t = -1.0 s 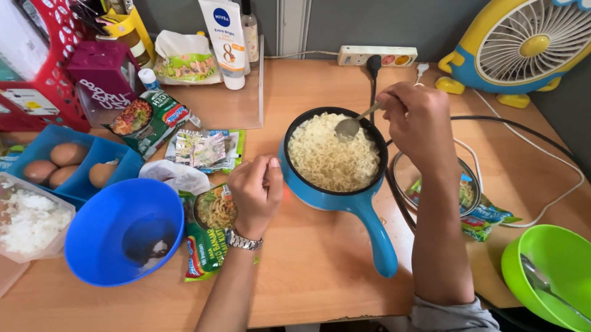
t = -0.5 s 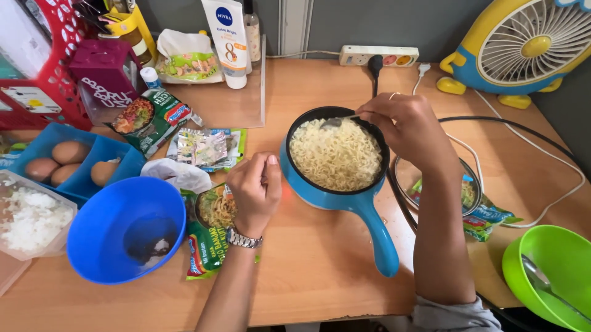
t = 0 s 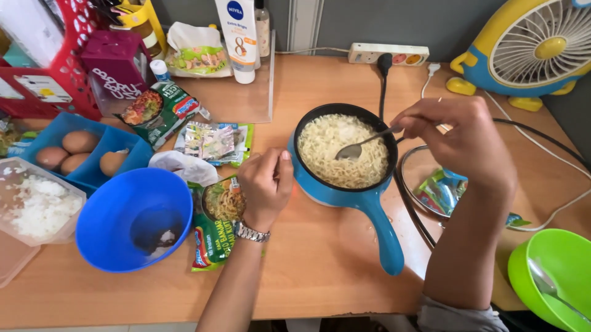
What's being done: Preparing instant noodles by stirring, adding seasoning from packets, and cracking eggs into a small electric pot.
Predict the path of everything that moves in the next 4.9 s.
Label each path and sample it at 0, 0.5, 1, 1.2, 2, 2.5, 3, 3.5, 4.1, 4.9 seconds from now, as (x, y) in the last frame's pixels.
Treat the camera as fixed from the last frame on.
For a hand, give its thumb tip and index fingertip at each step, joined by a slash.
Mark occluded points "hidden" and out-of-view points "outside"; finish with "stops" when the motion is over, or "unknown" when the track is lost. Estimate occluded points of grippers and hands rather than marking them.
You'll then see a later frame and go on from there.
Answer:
small metal spoon: (365, 142) (419, 127) (429, 132) (420, 135) (427, 141) (427, 144) (401, 134) (392, 129) (380, 143) (378, 109)
silver foil seasoning packet: hidden outside outside outside outside outside (300, 253) (187, 188) (216, 140) (217, 147)
left hand: (284, 153)/(284, 169) (284, 160)/(288, 163) (341, 255)/(342, 228) (552, 331)/(583, 323) outside outside/(582, 316) (271, 250)/(264, 240) (177, 204)/(173, 203) (194, 152)/(194, 147) (281, 143)/(276, 127)
right hand: (403, 120)/(394, 126) (444, 105)/(441, 117) (459, 101)/(456, 120) (449, 104)/(448, 119) (449, 108)/(453, 127) (448, 110)/(449, 126) (428, 98)/(440, 118) (434, 92)/(427, 103) (415, 104)/(412, 112) (394, 95)/(393, 94)

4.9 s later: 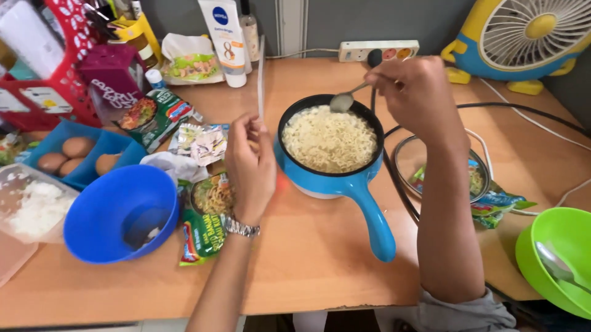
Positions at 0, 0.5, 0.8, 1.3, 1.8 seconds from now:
small metal spoon: (355, 91) (345, 124) (351, 116) (340, 126) (355, 96)
left hand: (262, 131)/(256, 117) (256, 146)/(256, 137) (246, 146)/(247, 136) (240, 149)/(239, 142) (240, 149)/(237, 140)
right hand: (368, 76)/(367, 75) (359, 100)/(352, 110) (387, 71)/(379, 86) (355, 97)/(355, 107) (377, 75)/(375, 84)

